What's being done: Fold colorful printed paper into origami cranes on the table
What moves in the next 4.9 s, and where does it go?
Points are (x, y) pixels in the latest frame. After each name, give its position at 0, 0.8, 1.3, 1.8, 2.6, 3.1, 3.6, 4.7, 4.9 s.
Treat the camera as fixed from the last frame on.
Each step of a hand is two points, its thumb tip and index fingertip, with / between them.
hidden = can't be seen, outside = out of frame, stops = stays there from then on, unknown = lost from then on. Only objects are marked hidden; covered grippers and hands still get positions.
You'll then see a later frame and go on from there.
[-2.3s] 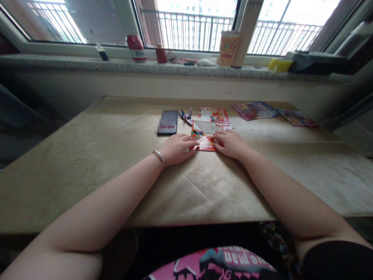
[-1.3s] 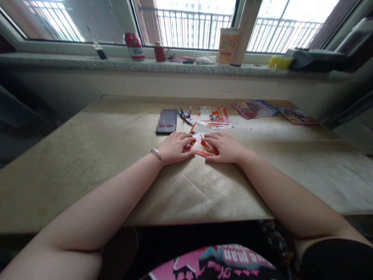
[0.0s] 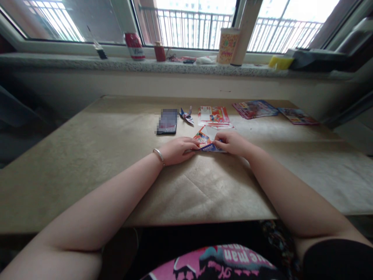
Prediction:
right hand: (213, 143)/(217, 147) (215, 144)/(219, 146) (216, 143)/(221, 144) (219, 138)/(220, 138) (211, 143)/(213, 145) stops

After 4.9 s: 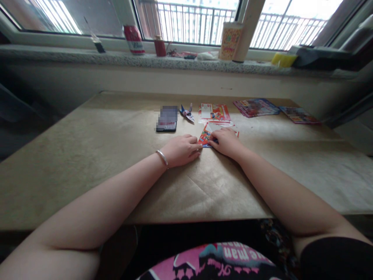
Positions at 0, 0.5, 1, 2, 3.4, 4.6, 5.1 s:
colorful folded printed paper: (207, 135) (207, 136) (207, 135) (203, 132) (206, 132) (203, 133) (200, 136)
left hand: (199, 154)/(202, 149) (198, 150)/(195, 152) (192, 149)/(194, 152) (198, 155)/(202, 150) (200, 155)/(205, 149) (198, 150)/(200, 149) (197, 145)/(195, 146)
right hand: (209, 141)/(212, 143) (208, 142)/(212, 142) (209, 142)/(212, 142) (211, 141)/(204, 144) (224, 136)/(217, 138) (215, 137)/(211, 137) (207, 143)/(206, 145)

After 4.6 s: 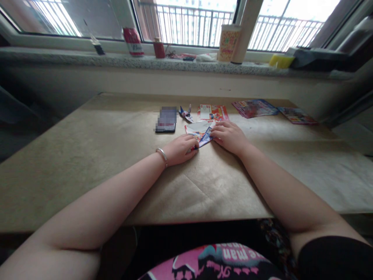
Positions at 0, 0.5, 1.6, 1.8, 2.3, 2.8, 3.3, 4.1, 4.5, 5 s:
colorful folded printed paper: (202, 134) (199, 137) (210, 133) (211, 134) (202, 135) (200, 137) (202, 135) (202, 138) (199, 139) (205, 145)
left hand: (197, 150)/(199, 150) (195, 146)/(193, 146) (190, 141)/(188, 142) (190, 140)/(189, 141) (194, 145)/(191, 146) (195, 146)/(192, 148) (192, 146)/(190, 147) (194, 152)/(193, 154) (194, 145)/(197, 142) (196, 155)/(203, 149)
right hand: (213, 138)/(210, 137) (205, 144)/(204, 145) (223, 136)/(222, 136) (225, 136)/(222, 137) (212, 143)/(210, 144) (208, 144)/(207, 144) (219, 140)/(217, 140) (222, 138)/(220, 139) (215, 141)/(212, 141) (213, 140)/(211, 131)

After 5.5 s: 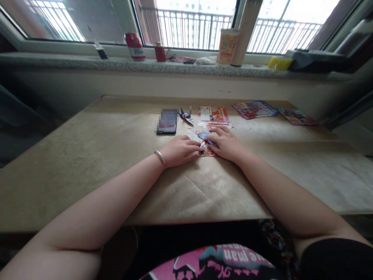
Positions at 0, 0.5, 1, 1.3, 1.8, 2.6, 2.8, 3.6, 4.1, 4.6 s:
left hand: (199, 155)/(204, 151) (198, 164)/(205, 151) (196, 152)/(196, 153) (196, 147)/(195, 149) (194, 147)/(191, 150) (191, 145)/(189, 146) (191, 146)/(191, 143) (196, 149)/(196, 145) (195, 150)/(193, 147) (193, 146)/(197, 143)
right hand: (209, 146)/(206, 140) (211, 143)/(207, 137) (209, 146)/(203, 139) (208, 147)/(201, 141) (208, 148)/(201, 141) (207, 150)/(201, 148) (207, 149)/(201, 148) (208, 144)/(204, 142) (207, 146)/(205, 146) (208, 147)/(205, 146)

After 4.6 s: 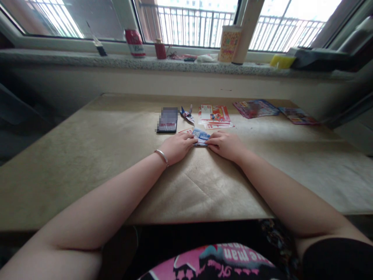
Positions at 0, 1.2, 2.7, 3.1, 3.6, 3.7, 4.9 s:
left hand: (194, 144)/(198, 142) (193, 145)/(192, 144) (203, 153)/(204, 141) (203, 153)/(207, 142) stops
right hand: (209, 146)/(205, 145) (208, 144)/(205, 144) (211, 143)/(208, 144) (213, 143)/(210, 143) (219, 142)/(213, 143) (218, 142)/(214, 144) (228, 143)/(225, 144)

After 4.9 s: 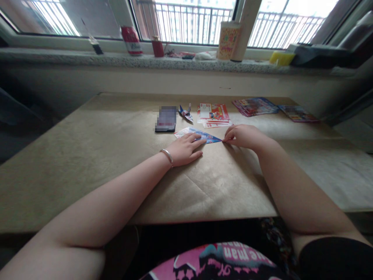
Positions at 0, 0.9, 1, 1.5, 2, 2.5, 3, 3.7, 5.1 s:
colorful folded printed paper: (202, 137) (202, 140) (201, 141) (200, 144) (199, 144) (201, 143) stops
left hand: (202, 153)/(206, 141) (198, 141)/(194, 143) (197, 139)/(192, 144) (194, 146)/(190, 149) (191, 145)/(192, 141) (202, 153)/(207, 144) (200, 150)/(208, 143) (206, 157)/(209, 143) (205, 157)/(209, 144)
right hand: (227, 141)/(224, 143) (218, 141)/(213, 142) (218, 139)/(213, 141) (216, 140)/(210, 141) (214, 141)/(208, 143) (213, 139)/(207, 142) (218, 140)/(213, 142) (217, 141)/(212, 143) (221, 139)/(217, 140)

